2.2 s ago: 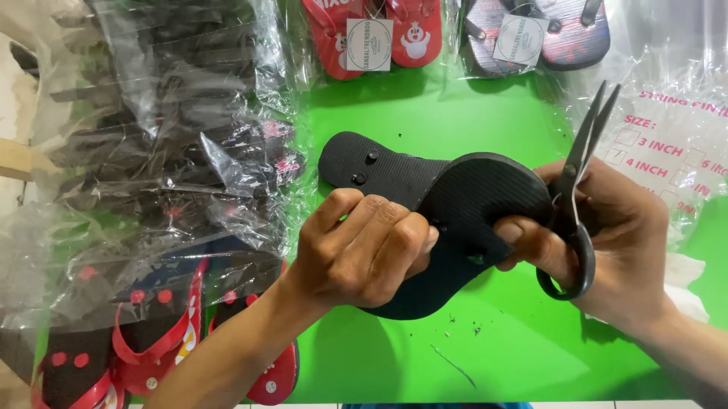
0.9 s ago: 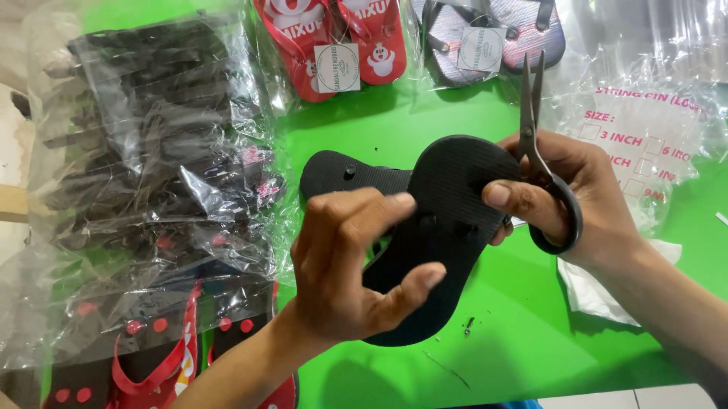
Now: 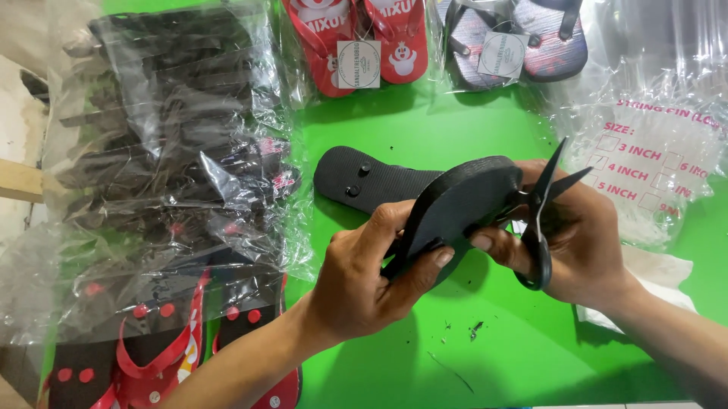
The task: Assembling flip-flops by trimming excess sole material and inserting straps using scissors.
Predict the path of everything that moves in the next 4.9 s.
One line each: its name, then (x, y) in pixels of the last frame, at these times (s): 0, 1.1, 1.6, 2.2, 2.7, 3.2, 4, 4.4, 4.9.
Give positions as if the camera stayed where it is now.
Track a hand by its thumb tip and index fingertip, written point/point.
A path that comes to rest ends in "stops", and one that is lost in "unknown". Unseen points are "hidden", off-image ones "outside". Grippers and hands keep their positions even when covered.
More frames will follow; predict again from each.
black Kuromi flip-flop: (449, 216) (406, 207) (458, 257) (443, 261) (440, 266) (440, 263) (448, 233) stops
black-handled scissors: (537, 216) (578, 226) (563, 221) (583, 277) (549, 291) (538, 290) (512, 287) (504, 282) (503, 279)
left hand: (442, 255)/(432, 209) (502, 339)/(481, 260) (470, 261)/(452, 224) (449, 249)/(438, 210) (450, 252)/(432, 216) (450, 244)/(428, 210) (437, 241)/(407, 227) (438, 241)/(409, 230) (439, 244)/(415, 230)
right hand: (479, 238)/(489, 179) (537, 268)/(521, 213) (521, 256)/(509, 221) (577, 332)/(539, 284) (549, 326)/(524, 320) (536, 323)/(512, 318) (539, 315)/(483, 326) (516, 303)/(477, 322) (508, 304)/(481, 314)

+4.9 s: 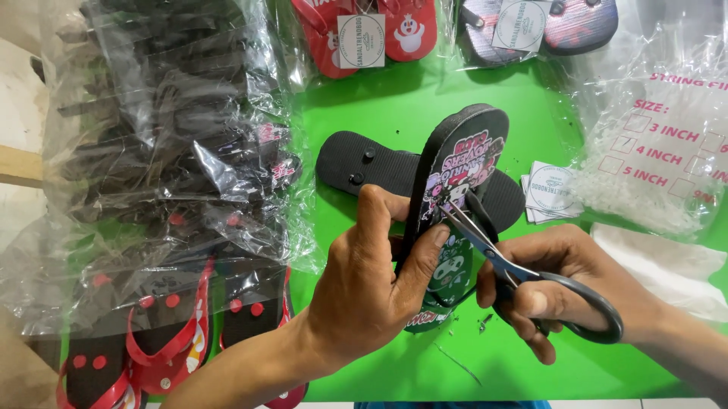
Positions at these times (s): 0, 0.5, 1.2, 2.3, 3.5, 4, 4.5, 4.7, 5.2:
black Kuromi flip-flop: (452, 222) (456, 218) (449, 215) (399, 238) (445, 208) (454, 203) (461, 226) (466, 231) (455, 212)
black-handled scissors: (512, 270) (509, 272) (567, 259) (497, 286) (490, 301) stops
left hand: (442, 235)/(416, 219) (440, 230)/(414, 212) (422, 210)/(398, 198) (378, 180)/(407, 165) (406, 244)/(419, 224) (430, 241)/(426, 190) (429, 264)/(429, 248) (428, 263)/(426, 238) (413, 238)/(416, 218)
right hand: (516, 300)/(488, 306) (484, 311)/(491, 301) (532, 308)/(531, 269) (506, 311)/(487, 267) (477, 213)/(476, 154) (454, 239)/(475, 137) (453, 255)/(503, 179) (449, 257)/(511, 195) (438, 234)/(501, 167)

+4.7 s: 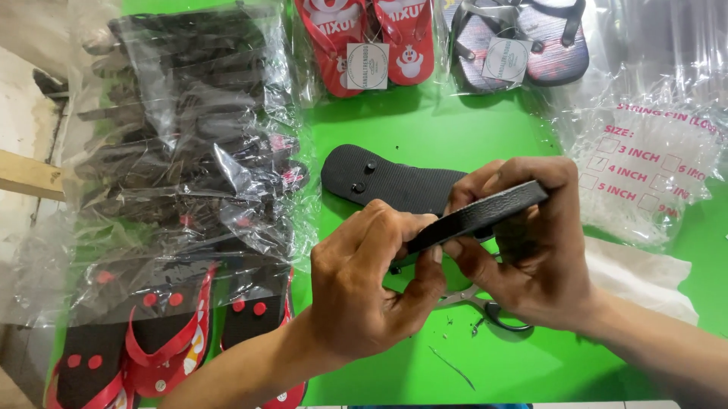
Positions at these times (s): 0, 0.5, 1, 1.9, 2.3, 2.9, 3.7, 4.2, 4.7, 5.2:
black Kuromi flip-flop: (466, 222) (457, 206) (463, 202) (465, 229) (488, 296) (506, 250) (502, 172) (490, 175) (506, 181) (512, 174)
left hand: (435, 246)/(432, 227) (421, 227)/(423, 211) (426, 234)/(438, 183) (432, 252)/(427, 222) (435, 331)/(428, 274) (426, 322)/(412, 343) (437, 231)/(422, 226) (435, 226)/(419, 226) (421, 209)/(410, 244) (427, 214)/(422, 237)
right hand: (451, 247)/(504, 191) (441, 228)/(496, 168) (451, 234)/(457, 185) (444, 251)/(472, 200) (524, 339)/(487, 263) (503, 335)/(524, 342) (484, 275)/(465, 248) (470, 216)/(470, 209) (462, 249)/(469, 240) (476, 228)/(476, 211)

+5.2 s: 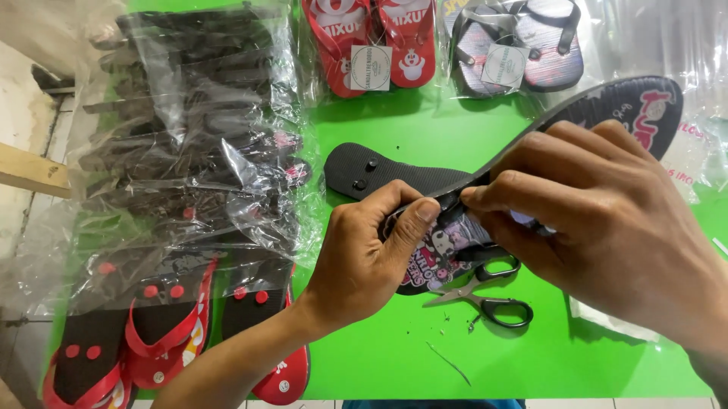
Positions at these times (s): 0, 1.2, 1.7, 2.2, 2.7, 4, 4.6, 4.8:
black Kuromi flip-flop: (512, 170) (507, 169) (494, 144) (423, 108) (417, 113) (432, 117) (362, 113) (357, 112)
black-handled scissors: (480, 294) (480, 294) (480, 294) (480, 294) (476, 289) (501, 258) (485, 253) (486, 251)
left hand: (431, 207)/(425, 230) (426, 201)/(424, 187) (442, 219)/(435, 187) (397, 187)/(390, 164) (394, 195)/(376, 169) (403, 219)/(374, 198) (397, 221)/(335, 159) (399, 223)/(340, 163)
right hand: (477, 222)/(478, 206) (490, 244)/(479, 233) (482, 212)/(485, 208) (504, 325)/(488, 289) (513, 305)/(479, 269) (487, 316)/(502, 250) (457, 283)/(491, 240) (459, 282)/(491, 239)

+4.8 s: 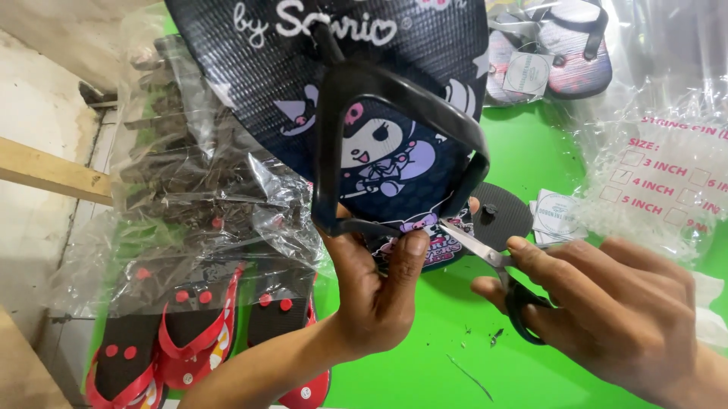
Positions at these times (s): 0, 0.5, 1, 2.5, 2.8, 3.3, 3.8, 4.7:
black Kuromi flip-flop: (375, 131) (372, 125) (375, 129) (384, 108) (434, 107) (482, 121) (501, 140) (458, 257)
black-handled scissors: (504, 269) (503, 262) (510, 264) (527, 245) (557, 201) (569, 197) (645, 168) (558, 228)
left hand: (416, 238)/(359, 179) (417, 230)/(359, 170) (423, 232)/(360, 170) (414, 220)/(386, 218) (437, 224)/(417, 202) (448, 228)/(429, 207) (451, 236)/(431, 219) (469, 263)/(436, 228)
right hand: (478, 297)/(511, 254) (481, 282)/(513, 246) (478, 293)/(514, 247) (488, 266)/(522, 216) (509, 240)/(527, 170) (510, 227)/(536, 174) (571, 206)/(584, 148) (501, 264)/(511, 210)

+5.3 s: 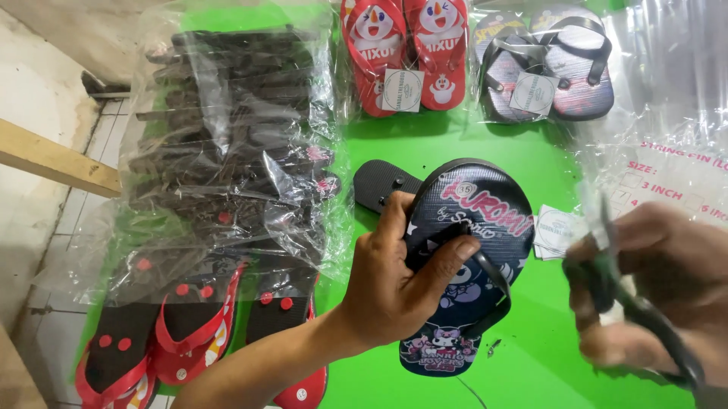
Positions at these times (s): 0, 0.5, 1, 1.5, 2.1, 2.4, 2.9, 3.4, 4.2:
black Kuromi flip-flop: (461, 267) (464, 268) (463, 270) (463, 273) (462, 280) (459, 285) (459, 286) (456, 287) (465, 276)
black-handled scissors: (620, 290) (545, 288) (539, 282) (542, 284) (554, 287) (560, 295) (558, 292) (566, 297) (540, 299)
left hand: (469, 248)/(440, 227) (472, 245)/(444, 226) (473, 248)/(445, 224) (474, 253)/(444, 231) (478, 252)/(449, 229) (482, 260)/(453, 228) (483, 261)/(456, 227) (487, 267)/(456, 231) (484, 256)/(449, 229)
right hand: (585, 353)/(569, 275) (574, 328)/(524, 304) (551, 312)/(514, 294) (549, 320)/(549, 303) (546, 330)/(560, 307) (563, 337)/(555, 311) (543, 335)/(566, 318) (554, 347)/(559, 308) (570, 330)/(517, 314)

